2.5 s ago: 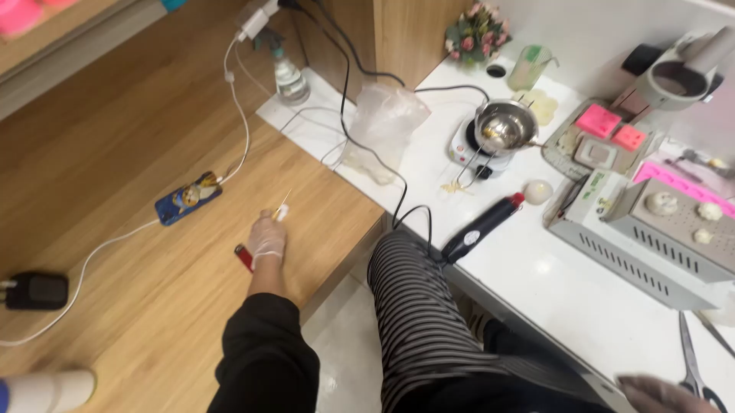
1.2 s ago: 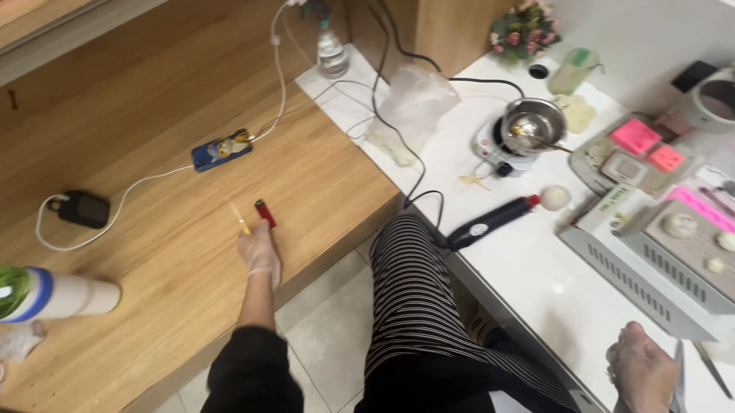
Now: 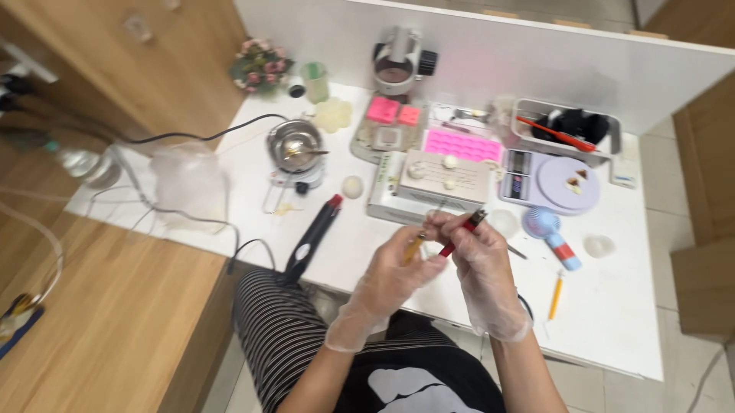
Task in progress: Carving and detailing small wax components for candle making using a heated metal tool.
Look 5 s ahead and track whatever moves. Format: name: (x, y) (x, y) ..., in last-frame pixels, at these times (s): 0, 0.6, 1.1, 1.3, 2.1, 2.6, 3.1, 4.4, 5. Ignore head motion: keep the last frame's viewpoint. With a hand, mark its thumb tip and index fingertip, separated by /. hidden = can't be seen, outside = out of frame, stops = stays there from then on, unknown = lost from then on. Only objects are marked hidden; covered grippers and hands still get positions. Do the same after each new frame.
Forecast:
wooden-handled needle tool: (418, 241) (443, 242) (451, 250) (453, 250) (450, 258) (455, 263) (456, 265) (431, 272) (345, 309)
red lighter: (463, 233) (514, 251) (509, 252) (506, 253) (491, 259) (496, 263) (497, 268) (450, 271) (379, 289)
left hand: (453, 260)/(441, 230) (438, 251)/(437, 247) (443, 258)/(444, 250) (447, 258)/(446, 250) (443, 266)/(445, 256) (448, 273)/(447, 264) (449, 276)/(451, 265) (424, 282)/(420, 275) (328, 326)/(333, 307)
right hand: (452, 228)/(447, 228) (535, 215)/(508, 265) (523, 219)/(503, 259) (515, 216)/(498, 256) (501, 227)/(481, 268) (510, 233)/(483, 273) (509, 235)/(488, 278) (460, 245)/(444, 289) (376, 267)/(379, 311)

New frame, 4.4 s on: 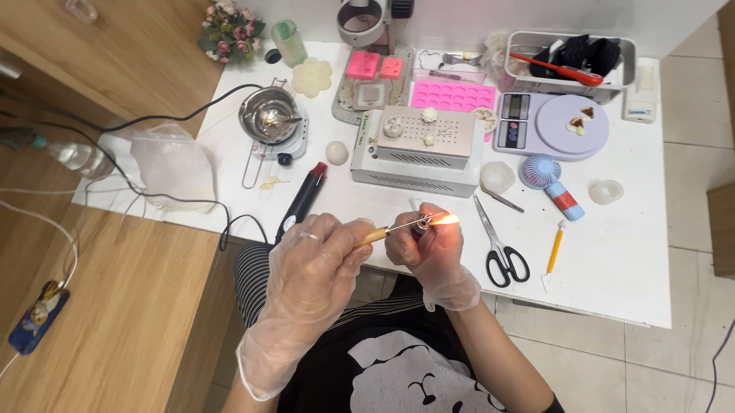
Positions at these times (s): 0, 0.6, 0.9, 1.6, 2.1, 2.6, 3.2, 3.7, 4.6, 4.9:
wooden-handled needle tool: (381, 233) (297, 274) (280, 287) (273, 289) (271, 287) (277, 287) (282, 283) (285, 246) (386, 212) (415, 204)
red lighter: (420, 229) (346, 251) (333, 260) (330, 261) (330, 262) (334, 261) (340, 263) (478, 227) (504, 251) (510, 250)
left hand: (373, 243)/(371, 237) (282, 292)/(284, 274) (268, 305)/(265, 293) (260, 306)/(258, 289) (257, 306)/(254, 288) (263, 305)/(261, 287) (271, 302)/(267, 284) (271, 261)/(298, 263) (384, 230)/(396, 227) (413, 226)/(415, 219)
right hand: (430, 202)/(415, 249) (340, 231)/(344, 274) (325, 240)/(331, 283) (322, 242)/(330, 281) (322, 242)/(330, 284) (327, 243)/(332, 286) (335, 241)/(340, 284) (470, 237)/(476, 226) (485, 243)/(495, 225) (417, 221)/(405, 211)

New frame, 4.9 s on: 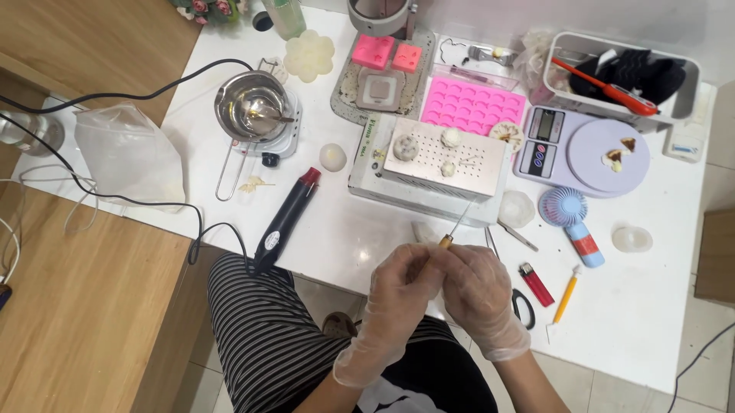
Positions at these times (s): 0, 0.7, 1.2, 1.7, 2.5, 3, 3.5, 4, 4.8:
wooden-handled needle tool: (447, 241) (521, 154) (480, 105) (463, 102) (460, 104) (460, 106) (462, 101) (459, 102) (455, 106)
left hand: (443, 268)/(445, 258) (417, 185)/(379, 145) (429, 160)/(413, 123) (430, 157)/(415, 118) stops
right hand: (447, 260)/(436, 252) (532, 159)/(529, 148) (475, 104)/(477, 99) (464, 99)/(463, 100) (452, 105)/(455, 101) (453, 103)/(454, 104) (456, 99)/(457, 97) (453, 101)/(454, 98) (442, 105)/(448, 110)

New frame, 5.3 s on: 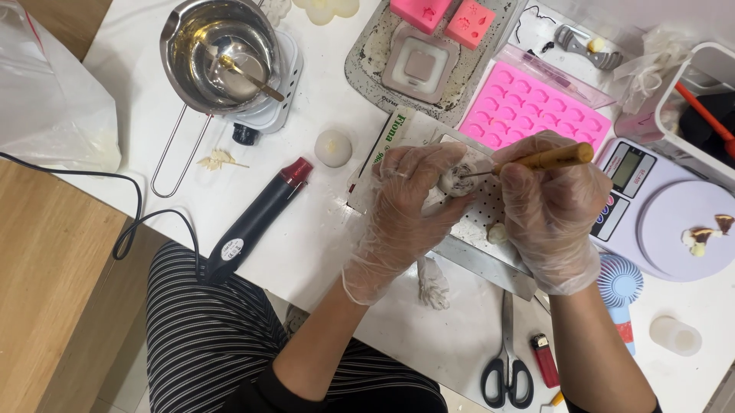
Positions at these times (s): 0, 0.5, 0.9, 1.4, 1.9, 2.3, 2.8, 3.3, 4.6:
right hand: (501, 163)/(505, 162) (493, 165)/(508, 173) (490, 167)/(503, 169) (490, 170)/(508, 180) (484, 170)/(495, 174) (484, 171)/(506, 188) (487, 171)/(509, 189) (493, 167)/(504, 165) (486, 165)/(496, 159)

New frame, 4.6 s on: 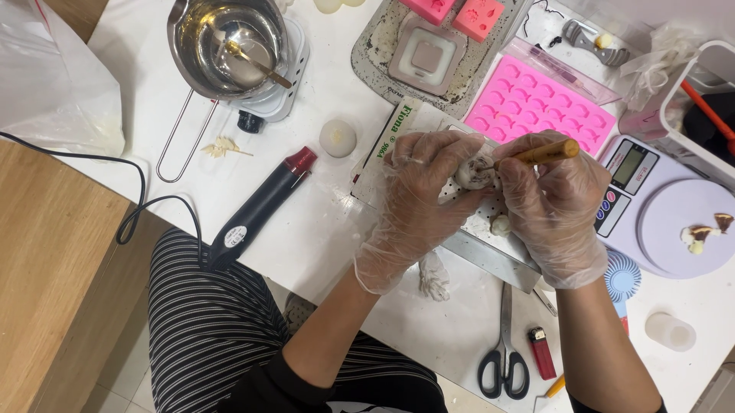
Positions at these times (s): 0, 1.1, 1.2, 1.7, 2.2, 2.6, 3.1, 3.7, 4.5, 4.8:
wooden-handled needle tool: (524, 158) (523, 159) (527, 159) (683, 190) outside outside outside outside outside outside
left hand: (484, 192)/(484, 144) (485, 191)/(484, 144) (487, 192)/(483, 143) (492, 211)/(469, 127) (363, 274)/(360, 255) (409, 308)/(418, 290) (406, 309)/(412, 294) (523, 230)/(518, 229) (646, 228)/(650, 204) outside
right hand: (496, 162)/(506, 155) (496, 164)/(507, 154) (501, 162)/(512, 155) (713, 193)/(691, 177) outside outside outside outside outside outside

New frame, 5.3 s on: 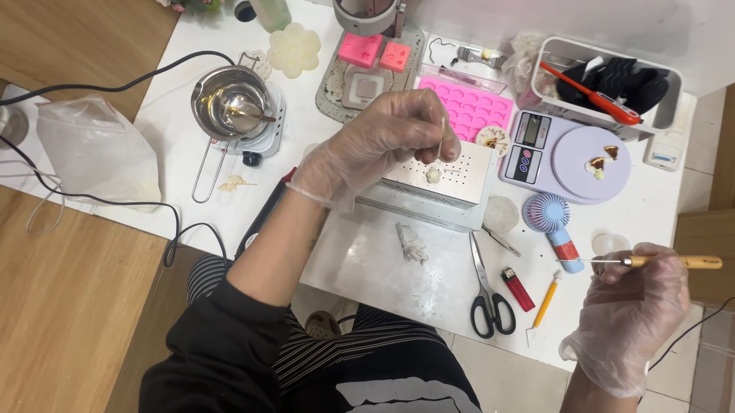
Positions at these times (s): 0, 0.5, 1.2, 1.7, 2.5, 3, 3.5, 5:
wooden-handled needle tool: (637, 262) (574, 210) (535, 172) (538, 174) (450, 128) (443, 129) (440, 133) (476, 134)
short thin candle wick: (441, 138) (383, 123) hidden hidden hidden hidden hidden hidden
left hand: (443, 140)/(433, 132) (396, 128)/(399, 117) (400, 128)/(395, 135) (400, 132)/(394, 139) (402, 138)/(402, 131) (398, 136)/(401, 132) (399, 136)/(398, 135) (402, 140)/(405, 127)
right hand: (661, 258)/(647, 257) (593, 204)/(581, 204) (552, 162)/(543, 169) (554, 163)/(545, 170) (442, 126)/(443, 121) (435, 127)/(439, 123) (427, 129)/(436, 124) (467, 131)/(473, 129)

